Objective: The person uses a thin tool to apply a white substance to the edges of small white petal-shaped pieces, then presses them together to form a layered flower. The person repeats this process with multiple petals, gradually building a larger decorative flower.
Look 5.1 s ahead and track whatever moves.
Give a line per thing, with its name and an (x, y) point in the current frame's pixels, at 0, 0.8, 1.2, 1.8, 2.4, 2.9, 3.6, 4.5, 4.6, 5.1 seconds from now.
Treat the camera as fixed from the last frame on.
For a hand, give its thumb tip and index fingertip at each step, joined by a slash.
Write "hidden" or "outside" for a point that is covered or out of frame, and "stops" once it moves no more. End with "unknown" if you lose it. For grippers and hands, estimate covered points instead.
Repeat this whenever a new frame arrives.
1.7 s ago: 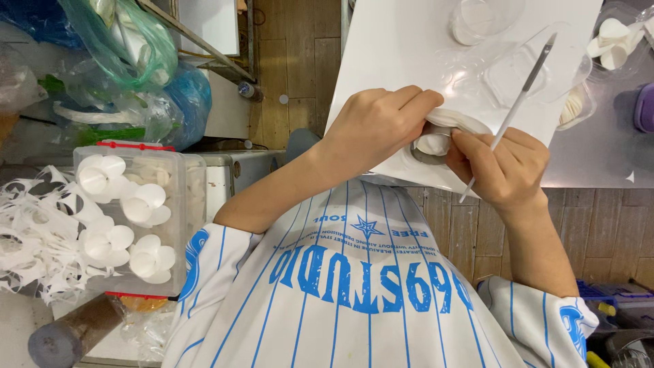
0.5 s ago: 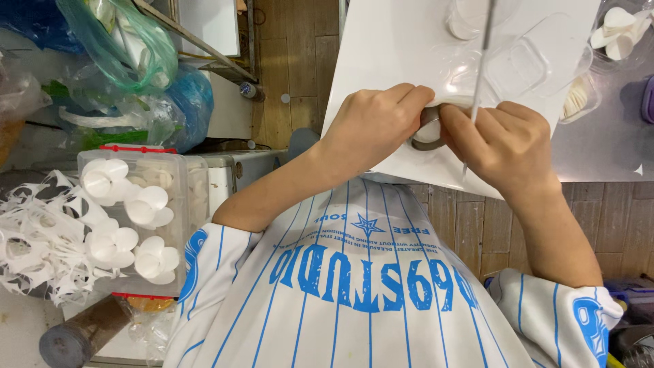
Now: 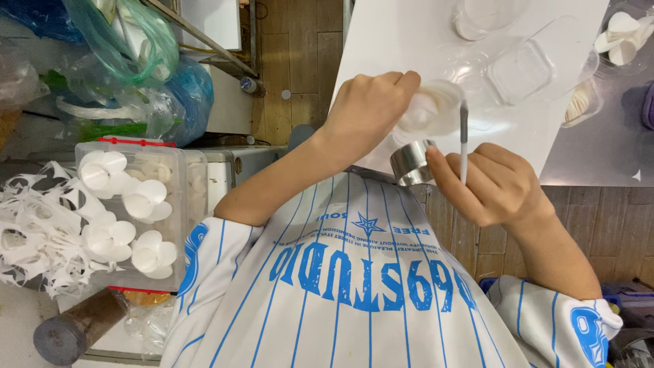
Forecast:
white layered flower: (425, 110) (413, 121) (411, 126) (384, 125) (379, 135) (386, 138) (401, 151) (386, 130) (387, 132) (387, 140)
thin white brush: (464, 145) (479, 125) (474, 131) (583, 103) (619, 48) (598, 92) (530, 156) (608, 112) (620, 52) (618, 61)
metal ring cutter: (413, 164) (452, 104) stops
left hand: (405, 97)/(410, 83) (404, 102)/(407, 78) (347, 89)/(399, 71) (361, 83)/(420, 82) (357, 92)/(421, 97) (370, 93)/(435, 106) (387, 95)/(449, 124) (350, 89)/(416, 86) (356, 94)/(423, 92) (363, 97)/(431, 103)
right hand: (447, 152)/(436, 142) (416, 153)/(450, 111) (431, 153)/(448, 117) (582, 120)/(581, 95) (601, 47)/(585, 54) (615, 92)/(583, 86) (479, 146)/(472, 138) (607, 112)/(591, 101) (604, 47)/(585, 55) (621, 54)/(592, 65)

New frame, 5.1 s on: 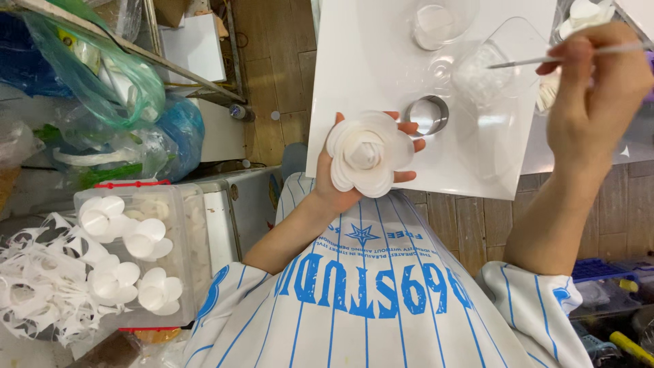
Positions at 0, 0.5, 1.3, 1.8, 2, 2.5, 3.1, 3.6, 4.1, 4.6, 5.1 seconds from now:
white layered flower: (368, 153) (389, 166) (364, 149) (350, 134) (346, 140) (386, 158) (384, 154) (399, 164) (400, 159) (404, 156) (403, 146)
thin white brush: (574, 56) (506, 170) (401, 199) (548, 234) (452, 149) (529, 102) (556, 46) (507, 162) (524, 177) (479, 224) (566, 55)
left hand: (340, 115)/(406, 113) (358, 120)/(431, 131) (317, 121)/(383, 105) (302, 114)/(358, 82) (294, 118)/(339, 75) (336, 131)/(399, 112) (368, 173)/(397, 110) (393, 184)/(419, 125) (388, 178)/(408, 122) (390, 175)/(412, 117) (392, 156)/(394, 117)
right hand: (576, 50)/(552, 62) (463, 158)/(452, 151) (389, 227)/(409, 205) (519, 235)/(503, 186) (397, 186)/(427, 164) (510, 106)/(499, 62) (541, 47)/(536, 58) (478, 161)/(469, 150) (477, 163)/(471, 156) (457, 197)/(466, 208) (555, 63)/(545, 64)

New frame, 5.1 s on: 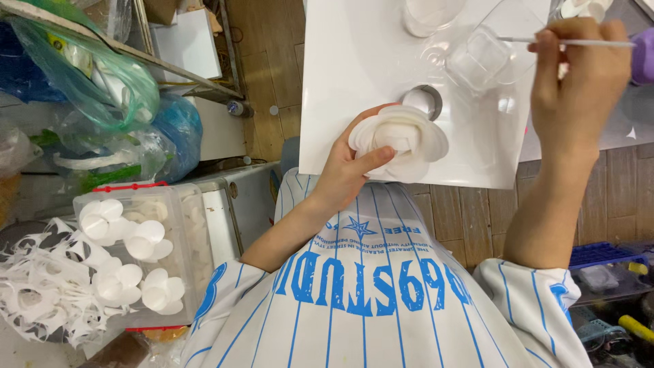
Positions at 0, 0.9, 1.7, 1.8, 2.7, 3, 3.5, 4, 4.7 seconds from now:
white layered flower: (399, 141) (386, 136) (376, 127) (377, 126) (400, 141) (400, 131) (396, 130) (395, 157) (385, 122)
thin white brush: (565, 42) (503, 175) (422, 216) (442, 208) (411, 203) (539, 195) (560, 83) (495, 144) (446, 201)
left hand: (388, 151)/(389, 112) (395, 157)/(388, 109) (366, 133)/(368, 93) (349, 125)/(368, 92) (367, 126)/(401, 110) (354, 135)/(389, 104) (393, 151)/(392, 119) (395, 170)/(399, 136) (384, 142)/(369, 115)
right hand: (553, 50)/(543, 52) (463, 161)/(462, 150) (394, 208)/(412, 192) (412, 196)/(426, 182) (375, 190)/(402, 174) (535, 203)/(517, 167) (560, 89)/(540, 86) (454, 152)/(449, 130) (417, 193)/(434, 181)

